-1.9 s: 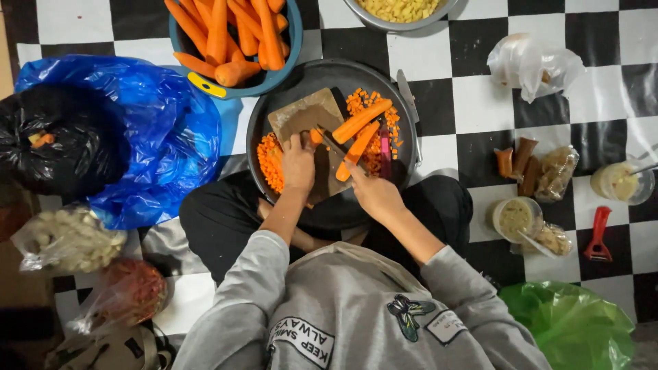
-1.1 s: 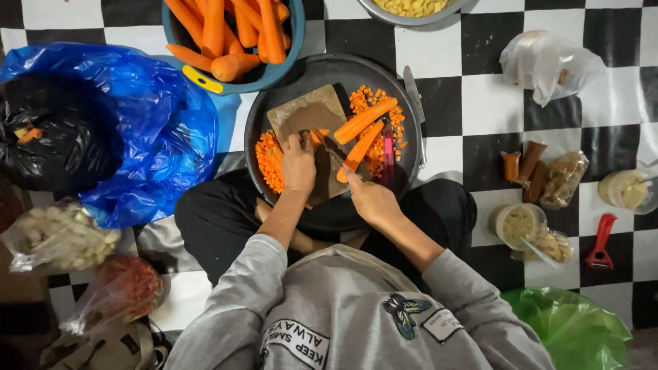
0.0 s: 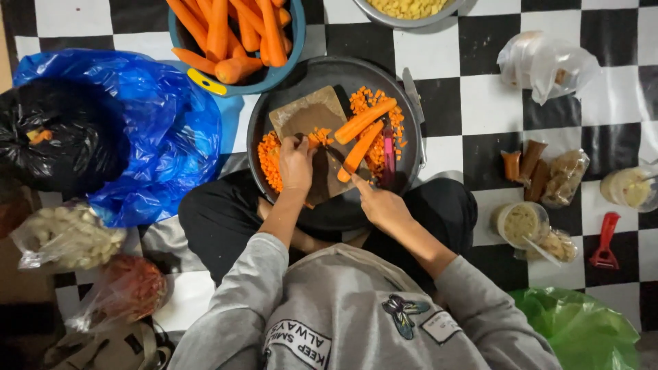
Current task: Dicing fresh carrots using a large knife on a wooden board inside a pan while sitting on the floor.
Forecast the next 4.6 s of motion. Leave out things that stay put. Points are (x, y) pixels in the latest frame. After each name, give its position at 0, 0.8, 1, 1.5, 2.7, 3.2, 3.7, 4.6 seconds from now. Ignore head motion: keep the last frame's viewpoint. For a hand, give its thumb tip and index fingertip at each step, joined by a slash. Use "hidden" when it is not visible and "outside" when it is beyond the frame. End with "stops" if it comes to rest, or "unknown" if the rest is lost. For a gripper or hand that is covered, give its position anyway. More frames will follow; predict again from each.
large kitchen knife: (340, 161) (337, 161) (329, 158) (334, 163) (328, 167) (322, 167) (318, 164) (316, 162)
left hand: (316, 150)/(306, 136) (309, 151)/(304, 141) (306, 148)/(305, 140) (305, 153)/(305, 144) (299, 152)/(299, 146) (300, 154)/(296, 150) (298, 150)/(299, 155) (295, 145)/(295, 147)
right hand: (364, 200)/(356, 180) (359, 200)/(351, 178) (351, 195)/(341, 172) (358, 198)/(348, 176) (353, 203)/(341, 180) (350, 205)/(339, 181) (346, 200)/(336, 180) (341, 199)/(333, 178)

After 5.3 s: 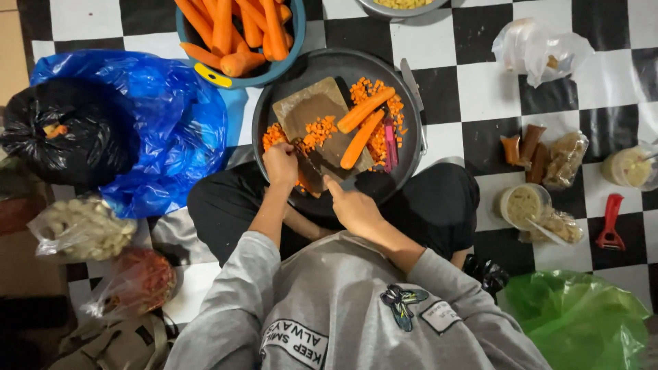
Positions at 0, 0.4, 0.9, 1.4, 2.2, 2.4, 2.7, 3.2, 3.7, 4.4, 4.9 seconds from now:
large kitchen knife: (311, 163) (318, 166) (361, 172) (367, 166) (319, 138) (324, 126) (325, 130) (346, 144) (330, 141) (327, 136) (357, 165)
bunch of cut carrot pieces: (305, 142) (311, 136) (315, 121) (280, 128) (277, 148) stops
tapered peeled carrot piece: (362, 139) (362, 139) (362, 139) (362, 139) (248, 142) (261, 144) (265, 152) (318, 141) (323, 139) (323, 137) (326, 143)
left hand: (289, 154)/(292, 148) (289, 144)/(291, 147) (323, 122)/(318, 120) (299, 122)/(294, 130) (220, 149)/(222, 147) (234, 149)/(237, 146) (241, 158)/(236, 140) (305, 122)/(312, 115) (316, 140)/(309, 118) stops
right hand: (339, 201)/(329, 180) (336, 203)/(332, 181) (365, 213)/(369, 187) (370, 207)/(376, 182) (334, 174)/(329, 154) (335, 165)/(333, 142) (335, 168)/(333, 146) (357, 179)/(355, 158) (346, 175)/(343, 153) (349, 173)/(342, 149) (373, 204)/(368, 182)

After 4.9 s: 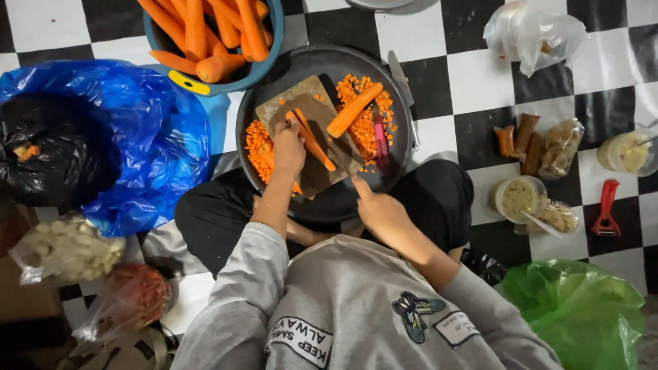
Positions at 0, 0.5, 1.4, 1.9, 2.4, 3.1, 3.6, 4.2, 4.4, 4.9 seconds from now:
large kitchen knife: (345, 164) (309, 134) (348, 184) (320, 150) (302, 126) (329, 164) (343, 173) (348, 175) (358, 190) (338, 178)
tapered peeled carrot piece: (313, 143) (304, 130) (312, 136) (311, 135) (303, 125) (310, 144) (307, 145) (306, 145) (306, 147) (314, 133)
left hand: (302, 137)/(295, 118) (298, 133)/(300, 132) (297, 131)/(299, 130) (294, 133)/(298, 138) (293, 131)/(298, 139) (310, 131)/(294, 133) (312, 131)/(290, 126) (310, 130)/(287, 122) (307, 128)/(286, 123) (335, 112)/(330, 115)
right hand: (364, 204)/(358, 181) (332, 173)/(323, 147) (375, 228)/(367, 197) (345, 188)/(334, 160) (329, 165)/(320, 140) (358, 202)/(345, 177) (376, 212)/(363, 185) (383, 215)/(367, 187) (393, 232)/(382, 206) (356, 215)/(350, 189)

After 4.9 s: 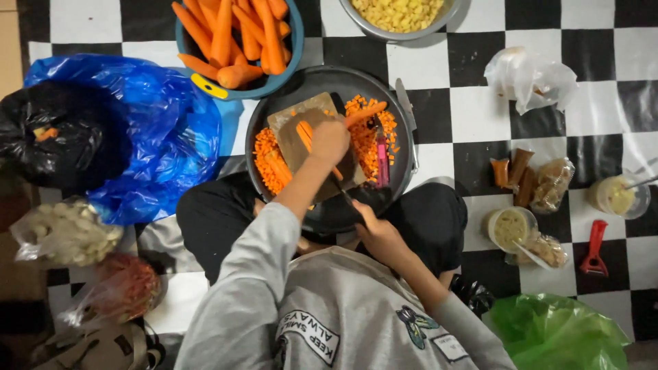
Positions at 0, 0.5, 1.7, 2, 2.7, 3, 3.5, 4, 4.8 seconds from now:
large kitchen knife: (342, 190) (331, 161) (317, 139) (324, 154) (327, 162) (328, 166) (328, 168) (343, 192) (315, 142)
thick peeled carrot piece: (362, 115) (252, 129) (312, 152) (318, 160) (317, 159) (317, 159) (318, 160) (318, 157) (313, 152)
left hand: (345, 128)/(339, 130) (222, 129)/(212, 120) (303, 153)/(307, 132) (307, 157)/(305, 130) stops
right hand: (357, 228)/(353, 201) (343, 195)/(340, 176) (328, 174)/(326, 156) (339, 193)/(336, 172) (342, 201)/(339, 180) (341, 203)/(339, 184) (341, 205)/(339, 184) (360, 241)/(357, 213) (326, 181)/(326, 157)

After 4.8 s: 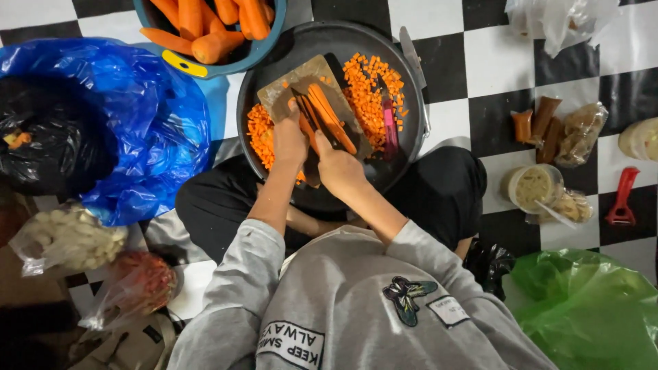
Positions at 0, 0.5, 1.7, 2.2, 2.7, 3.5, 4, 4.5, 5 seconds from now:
large kitchen knife: (308, 117) (339, 181) (307, 127) (339, 180) (308, 136) (316, 145) (348, 162) (354, 165) (356, 163)
thick peeled carrot piece: (307, 128) (314, 130) (310, 124) (314, 131) (313, 130) (314, 128) (314, 137) (314, 142) (317, 135)
left hand: (298, 133)/(293, 102) (300, 128)/(295, 106) (294, 123)/(296, 124) (291, 119)/(293, 117) (286, 116)/(291, 116) (286, 111)/(288, 112) (302, 106)/(273, 96) (304, 109)/(278, 98) (321, 101)/(285, 89)
right hand: (325, 160)/(322, 132) (365, 229)/(357, 198) (324, 171)/(320, 141) (369, 228)/(356, 195) (327, 178)/(323, 152) (336, 185)/(331, 161) (361, 209)/(359, 185) (362, 209)/(362, 185) (361, 207)/(365, 183)

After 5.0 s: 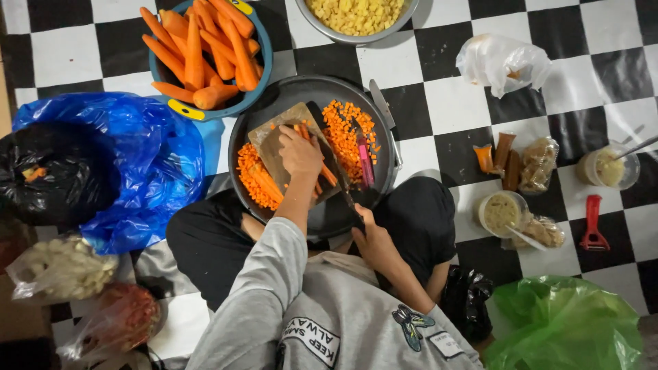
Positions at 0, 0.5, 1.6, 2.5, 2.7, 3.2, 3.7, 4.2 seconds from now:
large kitchen knife: (347, 190) (346, 187) (326, 156) (333, 169) (334, 173) (321, 160) (329, 175) (327, 170)
tapered peeled carrot piece: (320, 161) (299, 146) stops
thick peeled carrot piece: (311, 168) (292, 151) (291, 156) (291, 158) stops
left hand: (314, 137)/(281, 128) (301, 155)/(303, 128) (300, 155)/(300, 141) (306, 152)/(297, 140) (306, 155)/(296, 140) (298, 155)/(296, 139) (310, 156)/(296, 138) (303, 156)/(296, 139)
right hand: (353, 231)/(355, 209) (356, 231)/(357, 206) (337, 171)/(347, 195) (348, 201)/(354, 200) (345, 204)/(354, 202) (333, 186)/(343, 195) (343, 203)/(353, 201) (343, 199)/(350, 198)

